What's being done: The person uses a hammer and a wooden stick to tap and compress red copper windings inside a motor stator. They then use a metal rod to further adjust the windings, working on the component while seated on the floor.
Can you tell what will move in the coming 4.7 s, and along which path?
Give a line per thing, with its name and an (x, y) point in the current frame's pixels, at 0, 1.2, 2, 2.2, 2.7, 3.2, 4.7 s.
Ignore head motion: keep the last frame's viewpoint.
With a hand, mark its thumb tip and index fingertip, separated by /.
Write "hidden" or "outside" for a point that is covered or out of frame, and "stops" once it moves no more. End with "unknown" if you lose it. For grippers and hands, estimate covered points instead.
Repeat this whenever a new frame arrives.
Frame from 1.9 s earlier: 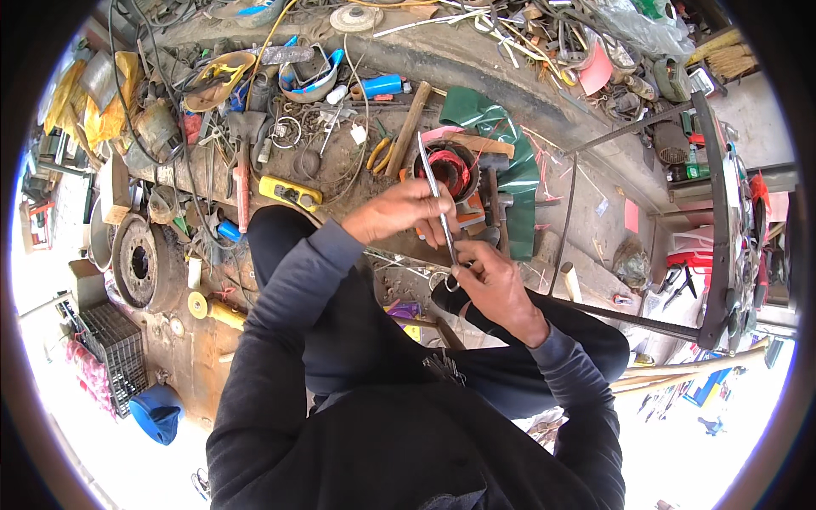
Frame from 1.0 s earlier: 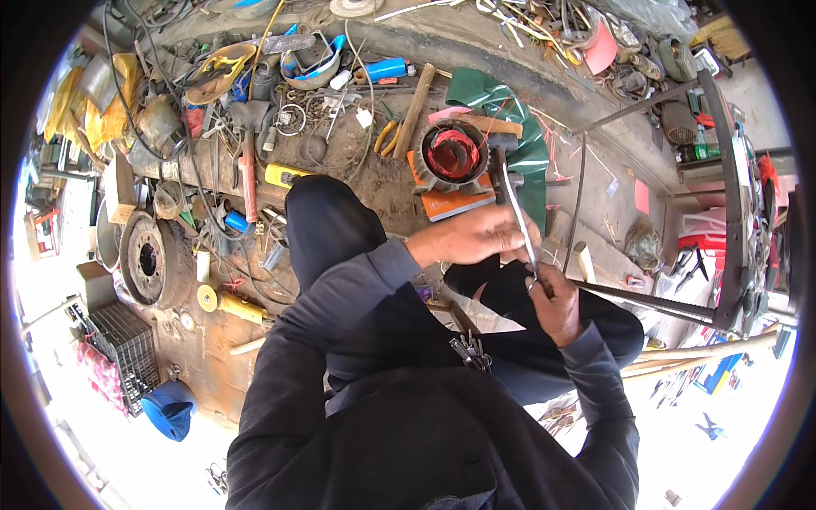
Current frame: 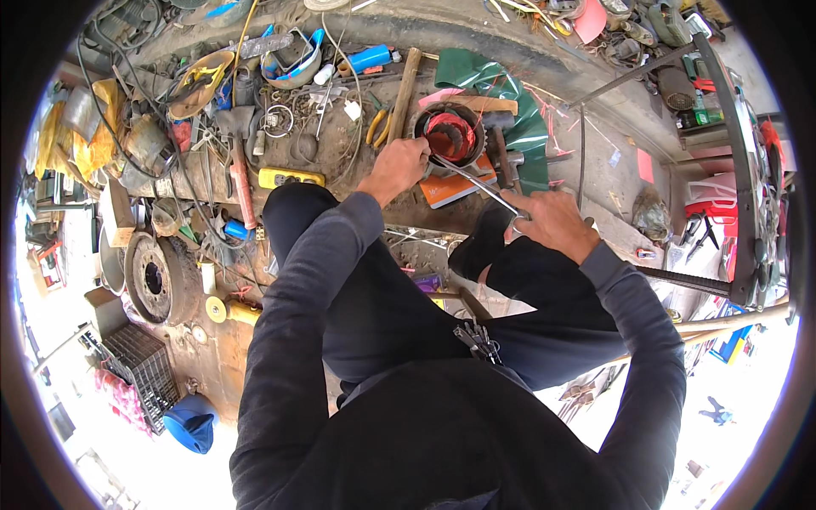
long metal scissors: (485, 190) (477, 185) (479, 184) (480, 183) (475, 181) (471, 186) (466, 183)
right hand: (523, 223)/(508, 193) (516, 223)/(501, 193) (520, 227)/(507, 192) (521, 228)/(508, 192) (520, 222)/(504, 190) (506, 226)/(491, 196) (489, 217)/(481, 194)

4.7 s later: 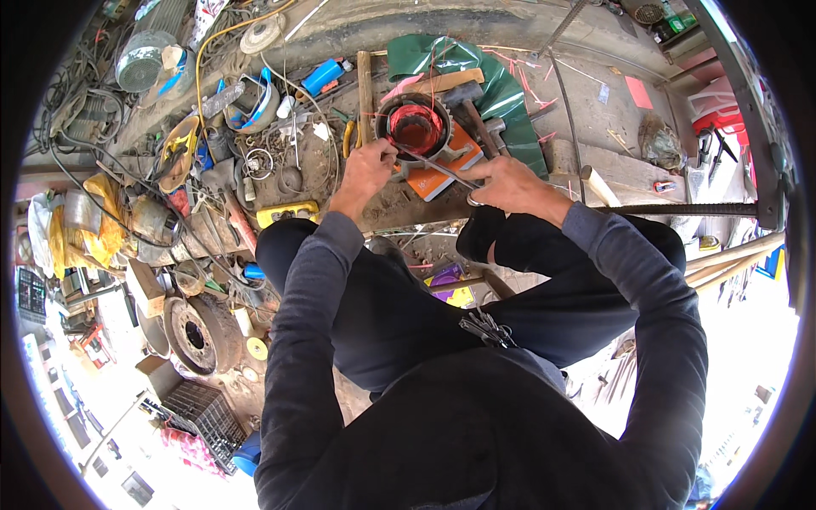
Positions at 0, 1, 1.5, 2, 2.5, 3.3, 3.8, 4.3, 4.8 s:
long metal scissors: (441, 170) (451, 178) (496, 206) (508, 97) (476, 56) (516, 182) (473, 174) (467, 172) (465, 171)
motor stator with red windings: (413, 127) (415, 129) (415, 129) (419, 133) (414, 146) stops
left hand: (388, 156)/(392, 151) (387, 151)/(388, 146) (363, 115)/(354, 109) (389, 118)/(384, 109) (394, 167)/(377, 161) (390, 165)/(397, 157) stops
right hand: (474, 198)/(461, 176) (478, 210)/(478, 196) (501, 245)/(502, 253) (487, 118)/(497, 124) (457, 77)/(466, 80) (563, 208)/(563, 188) (526, 193)/(499, 169) (523, 189)/(499, 170) (519, 185)/(496, 169)

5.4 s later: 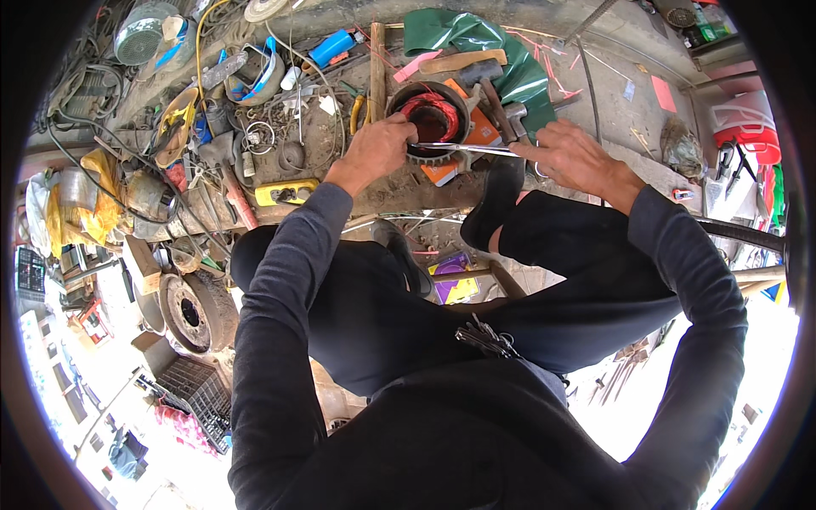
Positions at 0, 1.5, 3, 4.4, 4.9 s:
long metal scissors: (482, 149) (466, 155) (434, 171) (423, 173) (419, 171)
left hand: (398, 143)/(410, 138) (383, 146)/(403, 133) (384, 142)/(398, 130) (376, 139)/(397, 122) (376, 136)/(399, 121)
right hand: (542, 163)/(513, 146) (529, 184)/(504, 161) (472, 224)/(467, 198) (446, 228)/(447, 210) (443, 225)/(445, 203)

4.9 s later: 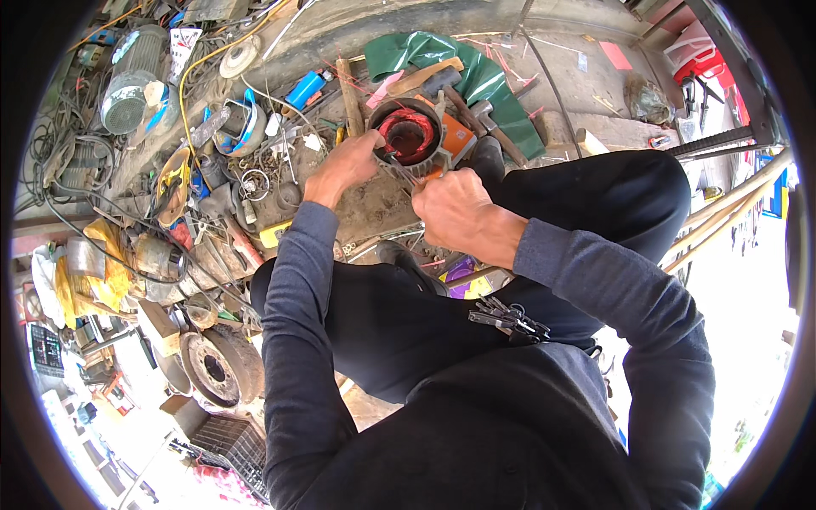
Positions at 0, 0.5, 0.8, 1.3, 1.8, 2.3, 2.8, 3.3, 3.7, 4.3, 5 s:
long metal scissors: (405, 176) (404, 175) (401, 173) (410, 170) (421, 164) (465, 185) (530, 106) (495, 119) (475, 88) (466, 45) (463, 162)
left hand: (362, 158)/(379, 141) (361, 157)/(376, 139) (363, 157)/(377, 139) (378, 160)/(386, 148) (382, 156)/(386, 150) (377, 139)/(376, 134) (304, 124)/(303, 123) (359, 106)/(369, 104) (360, 121)/(370, 120) (357, 153)/(361, 150) (378, 140)/(365, 132)
right hand: (438, 219)/(436, 200) (430, 216)/(428, 199) (423, 213)/(423, 201) (436, 185)/(438, 176) (438, 175)/(444, 176) (485, 202)/(493, 215) (508, 138)/(500, 146) (464, 135)/(467, 142) (452, 119)/(458, 119) (462, 70)/(471, 72) (486, 204)/(482, 171)

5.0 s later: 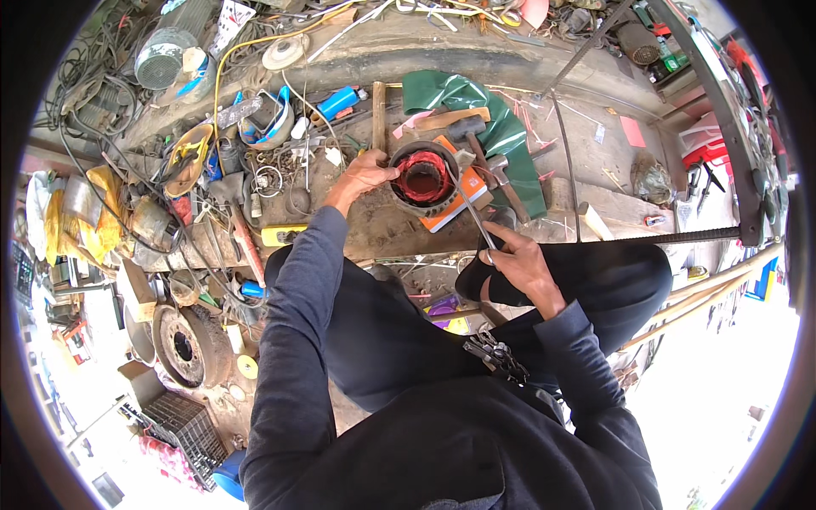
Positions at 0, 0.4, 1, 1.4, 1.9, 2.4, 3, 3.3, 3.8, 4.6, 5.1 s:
long metal scissors: (473, 213) (470, 207) (466, 214) (464, 212) (468, 207) (478, 194) (477, 183) (499, 225) (472, 267) (485, 233) (477, 227)
left hand: (398, 171)/(386, 159) (401, 172)/(386, 158) (402, 172)/(386, 160) (398, 172)/(385, 157) (396, 172)/(385, 157) (396, 173)/(386, 157) (396, 172)/(385, 158) (392, 174)/(384, 159) (401, 159)/(386, 161) (400, 191)/(394, 191) (418, 161)/(412, 160)
right hand: (485, 255)/(488, 225) (474, 237)/(480, 213) (472, 249)/(478, 224) (472, 248)/(477, 225) (477, 244)/(480, 219) (490, 222)/(492, 203) (492, 206)/(488, 191) (519, 271)/(519, 237) (491, 317)/(492, 286) (499, 276)/(501, 245) (495, 269)/(495, 242)

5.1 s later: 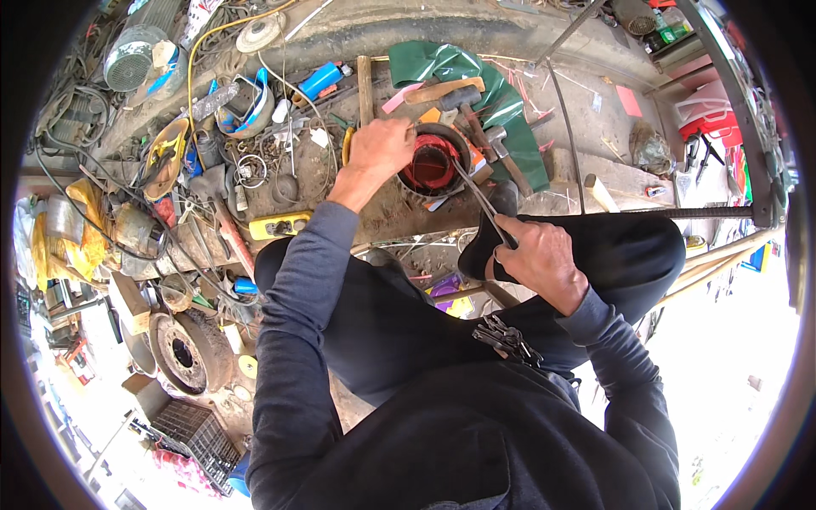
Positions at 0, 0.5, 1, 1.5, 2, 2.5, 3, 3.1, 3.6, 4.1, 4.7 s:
long metal scissors: (483, 204) (479, 196) (473, 190) (471, 185) (473, 184) (536, 178) (541, 181) (542, 181) (545, 220) (494, 222) (477, 213)
left hand: (414, 136)/(406, 136) (437, 181)/(442, 177) (440, 187)/(442, 181) (442, 189)/(441, 181) (438, 184)/(441, 179) (437, 154)/(428, 155) (438, 156)/(431, 154) (434, 154)/(429, 153) (351, 120)/(344, 123) (414, 179)/(406, 174) (409, 177)/(414, 174)
right hand: (505, 248)/(503, 220) (503, 246)/(500, 223) (499, 236)/(503, 228) (495, 226)/(498, 219) (498, 219)/(499, 212) (555, 219)/(555, 189) (556, 225)/(556, 196) (556, 225)/(556, 196) (573, 271)/(568, 237) (536, 255)/(525, 231) (523, 245)/(507, 218)

